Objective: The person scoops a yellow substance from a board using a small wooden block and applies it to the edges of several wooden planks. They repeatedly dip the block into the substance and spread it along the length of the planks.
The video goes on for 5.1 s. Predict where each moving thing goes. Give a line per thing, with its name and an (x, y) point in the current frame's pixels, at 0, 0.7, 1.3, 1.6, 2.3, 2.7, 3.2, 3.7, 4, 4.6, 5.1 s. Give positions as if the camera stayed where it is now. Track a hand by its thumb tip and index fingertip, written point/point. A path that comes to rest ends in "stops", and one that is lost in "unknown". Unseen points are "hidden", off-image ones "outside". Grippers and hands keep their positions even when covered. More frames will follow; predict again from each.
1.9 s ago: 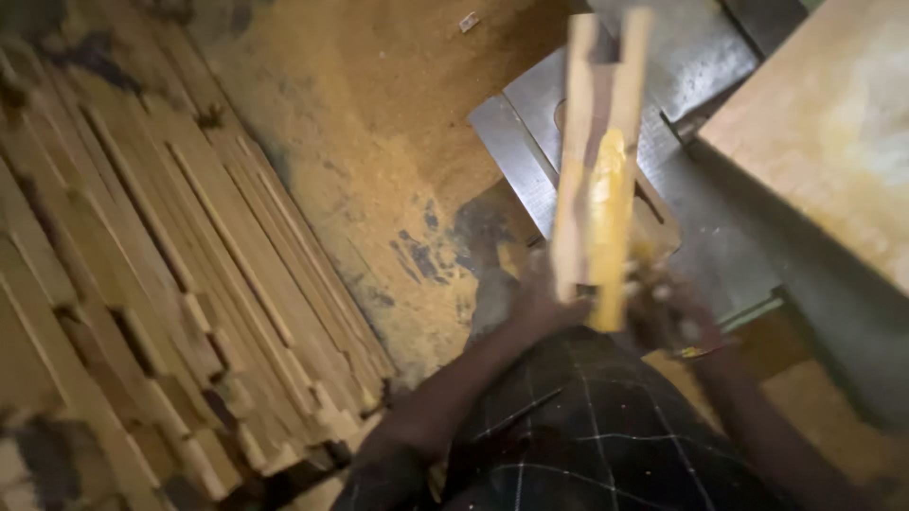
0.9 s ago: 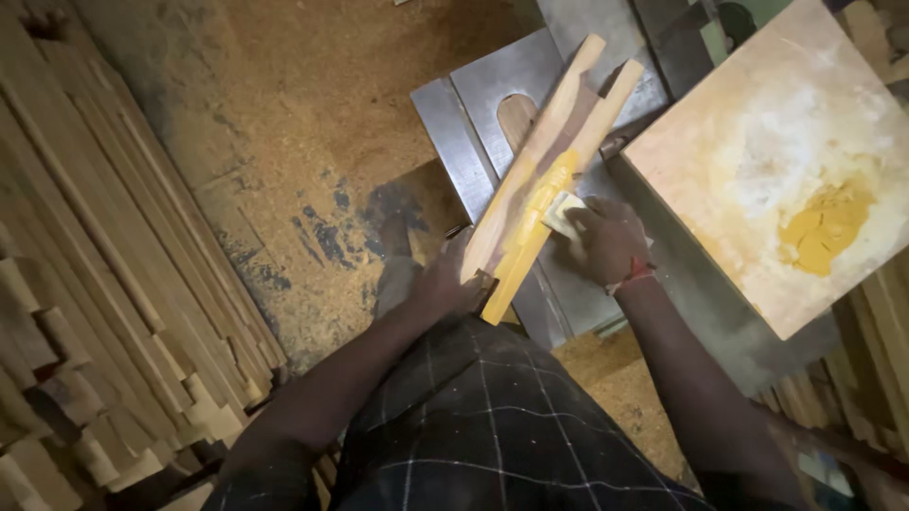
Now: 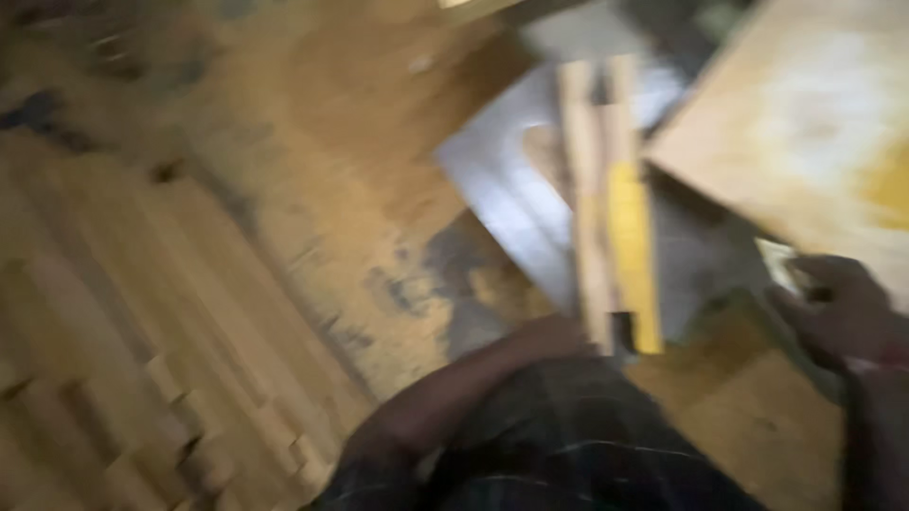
notched wooden plank: (611, 206) (626, 206) (626, 206) (626, 206) (625, 219) (622, 225) (630, 220) (631, 220) (629, 217) (631, 219) (615, 218)
small flat putty scraper: (781, 265) outside outside (892, 328) (693, 330) (663, 320) (703, 312) (672, 303) (664, 319) (682, 351) (712, 336)
left hand: (603, 351)/(593, 323) (818, 274)/(813, 287) (829, 255)/(836, 275) (795, 238)/(786, 248) (638, 360)/(610, 303) (610, 354)/(572, 305) (622, 350)/(575, 304) (624, 353)/(579, 303) (622, 350)/(577, 302) (630, 355)/(581, 301) (620, 331)/(595, 316)
right hand: (770, 292)/(783, 272) outside outside outside (717, 341)/(682, 317) (676, 349)/(665, 321) (726, 340)/(693, 320) (693, 318)/(671, 310) (694, 343)/(662, 316) (703, 372)/(679, 355) (714, 368)/(712, 332)

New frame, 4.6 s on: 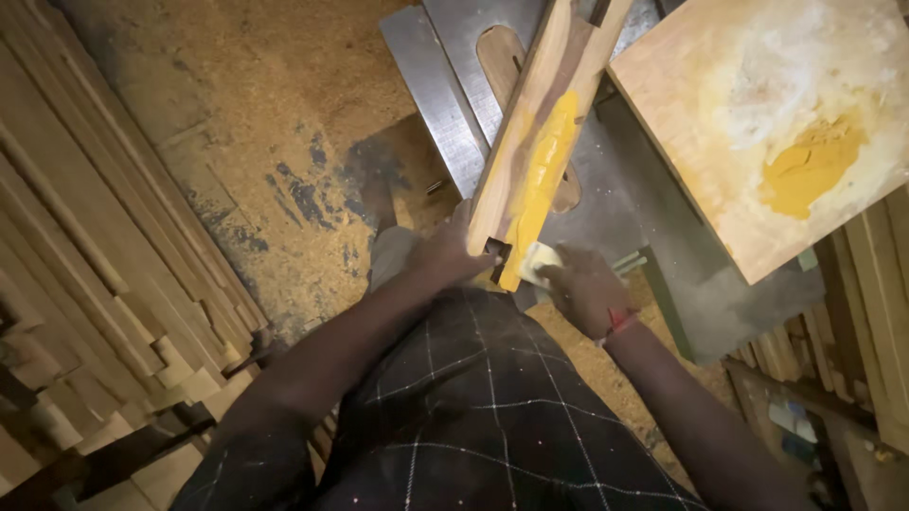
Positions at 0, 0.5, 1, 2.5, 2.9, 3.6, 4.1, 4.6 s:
notched wooden plank: (543, 131) (530, 121) (486, 136) (517, 119) (521, 126) (527, 75) (514, 65) (512, 79)
small flat putty scraper: (543, 265) (573, 257) (606, 275) (565, 250) (570, 275) (602, 297) (614, 267) (595, 171)
left hand: (495, 259)/(467, 197) (493, 232)/(476, 217) (492, 280)/(489, 263) (501, 202)/(574, 158) (502, 200)/(560, 153) (495, 159)/(575, 108) (513, 213)/(551, 163) (464, 213)/(461, 174)
right hand: (554, 288)/(539, 268) (564, 286)/(574, 253) (593, 284)/(611, 269) (554, 246)/(581, 249) (553, 275)/(576, 258) (584, 301)/(614, 298) (600, 277)/(627, 261) (590, 196)/(579, 170)

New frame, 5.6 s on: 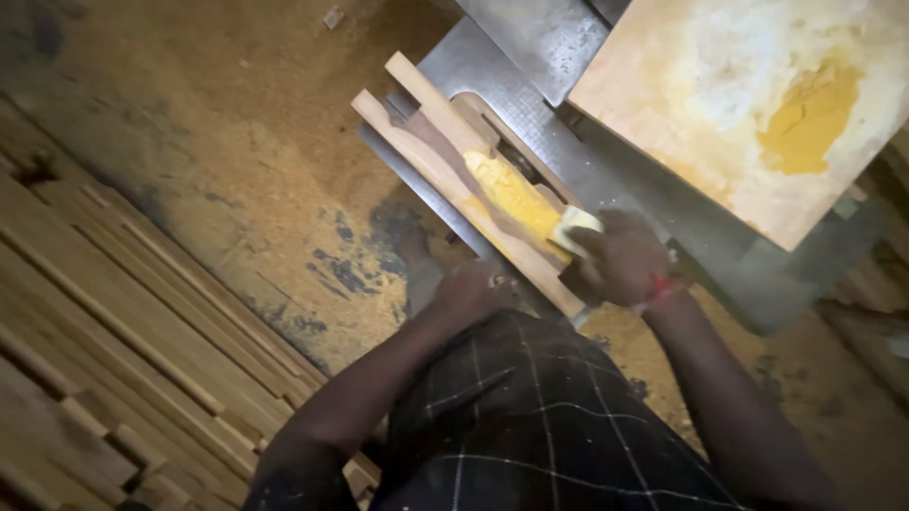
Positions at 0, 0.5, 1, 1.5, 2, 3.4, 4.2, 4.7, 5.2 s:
small flat putty scraper: (578, 231) (584, 233) (637, 265) (715, 209) (784, 166) (493, 181) (519, 233) (572, 266) (647, 305)
left hand: (509, 286)/(496, 282) (502, 291)/(493, 275) (509, 288)/(503, 271) (523, 288)/(514, 280) (580, 262)/(572, 258) (511, 270)/(502, 269) (510, 261)/(503, 273) (504, 258)/(498, 262) (517, 280)/(517, 236)
right hand: (581, 262)/(568, 230) (577, 265)/(575, 238) (643, 287)/(631, 262) (714, 219)/(716, 193) (776, 196)/(776, 195) (502, 199)/(490, 169) (522, 247)/(528, 230) (576, 283)/(569, 270) (656, 289)/(627, 267)

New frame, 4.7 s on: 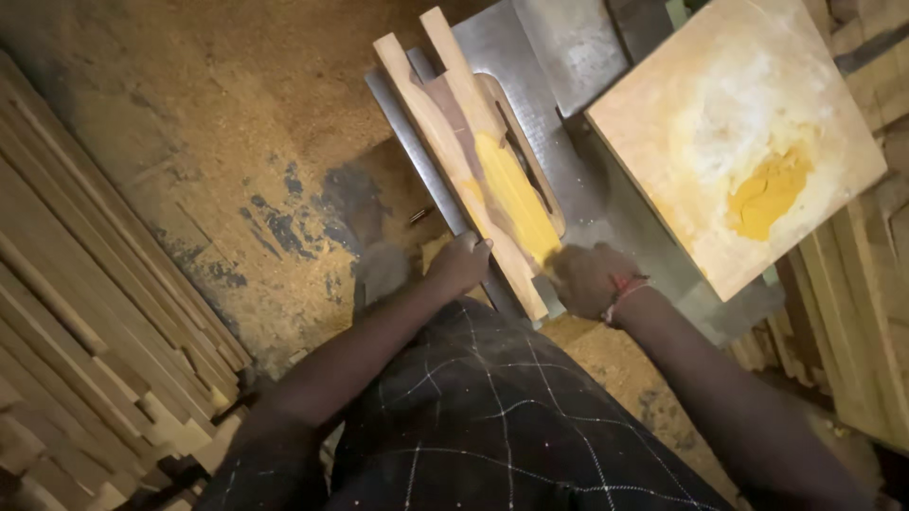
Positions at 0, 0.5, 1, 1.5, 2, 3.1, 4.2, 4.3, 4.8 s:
notched wooden plank: (479, 168) (478, 155) (458, 163) (491, 178) (503, 194) (510, 192) (505, 208) (504, 204) (497, 212)
small flat putty scraper: (557, 265) (613, 320) (570, 357) (550, 312) (499, 224) (514, 233) (550, 288) (568, 288) (585, 308)
left hand: (489, 241)/(479, 244) (501, 264)/(514, 220) (482, 325)/(508, 311) (441, 202)/(508, 138) (451, 210)/(508, 161) (452, 222)/(512, 166) (452, 226)/(512, 168) (449, 225)/(510, 169) (445, 228)/(505, 170)
right hand: (557, 281)/(551, 269) (627, 307)/(602, 281) (602, 356)/(581, 321) (578, 313)/(561, 272) (479, 231)/(509, 220) (491, 236)/(520, 231) (533, 294)/(556, 291) (547, 290)/(575, 285) (565, 313)/(589, 306)

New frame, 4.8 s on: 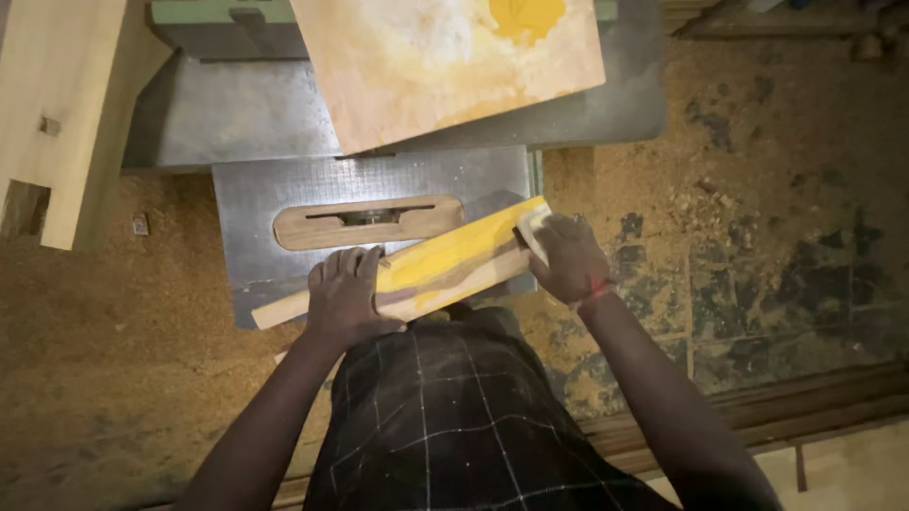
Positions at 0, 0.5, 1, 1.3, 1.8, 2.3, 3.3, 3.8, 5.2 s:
notched wooden plank: (409, 280) (391, 283) (321, 240) (303, 258) (301, 246) (308, 241) (312, 224) (320, 213) (324, 235)
small flat putty scraper: (535, 233) (571, 243) (488, 243) (454, 256) (446, 258) (443, 248) (407, 221) (402, 193) (349, 157)
left hand: (403, 331)/(375, 248) (361, 281)/(375, 245) (316, 301)/(290, 276) (440, 333)/(383, 314) (437, 301)/(401, 294) (444, 304)/(412, 299) (456, 291)/(416, 290) (463, 285)/(407, 277) (470, 313)/(436, 296)
right hand: (530, 256)/(536, 228) (584, 232)/(571, 227) (499, 269)/(486, 238) (476, 263)/(448, 262) (468, 262)/(445, 263) (455, 247)/(436, 258) (417, 233)/(406, 234) (409, 219)/(403, 220) (364, 170)/(341, 172)

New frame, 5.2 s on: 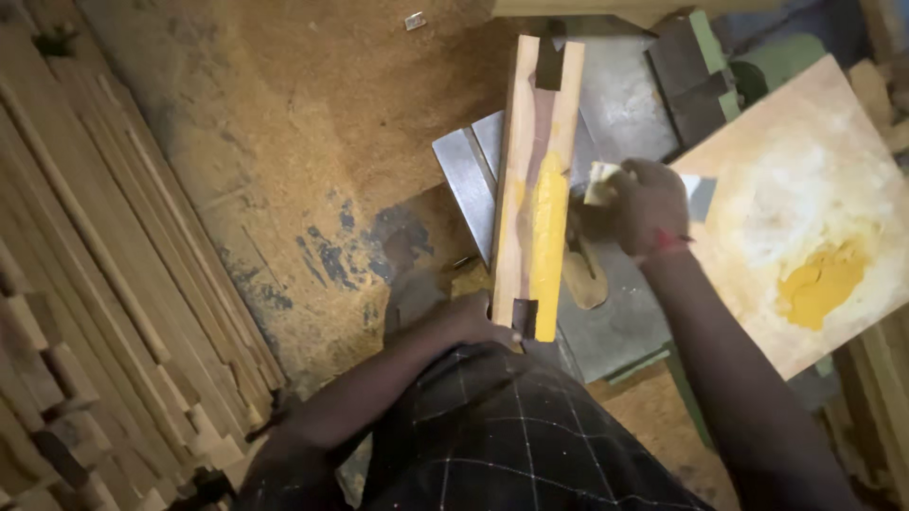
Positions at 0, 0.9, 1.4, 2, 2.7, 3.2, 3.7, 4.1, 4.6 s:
notched wooden plank: (535, 192) (532, 178) (543, 210) (540, 207) (537, 220) (536, 222) (567, 222) (582, 221) (585, 190)
small flat putty scraper: (625, 187) (604, 328) (624, 348) (658, 339) (770, 305) (798, 271) (745, 301) (584, 303) (629, 279)
left hand: (513, 342)/(501, 309) (541, 113)/(573, 110) (500, 183)/(543, 140) (489, 198)/(540, 136) (478, 201)/(524, 152) (472, 190)/(525, 153) (507, 170)/(533, 156) (526, 170)/(539, 158) (513, 159)/(543, 133)
right hand: (616, 203)/(609, 186) (582, 337)/(612, 323) (598, 345)/(630, 355) (681, 351)/(683, 332) (753, 307)/(774, 305) (788, 287)/(790, 275) (781, 306)/(775, 284) (600, 326)/(600, 302) (603, 289)/(643, 281)

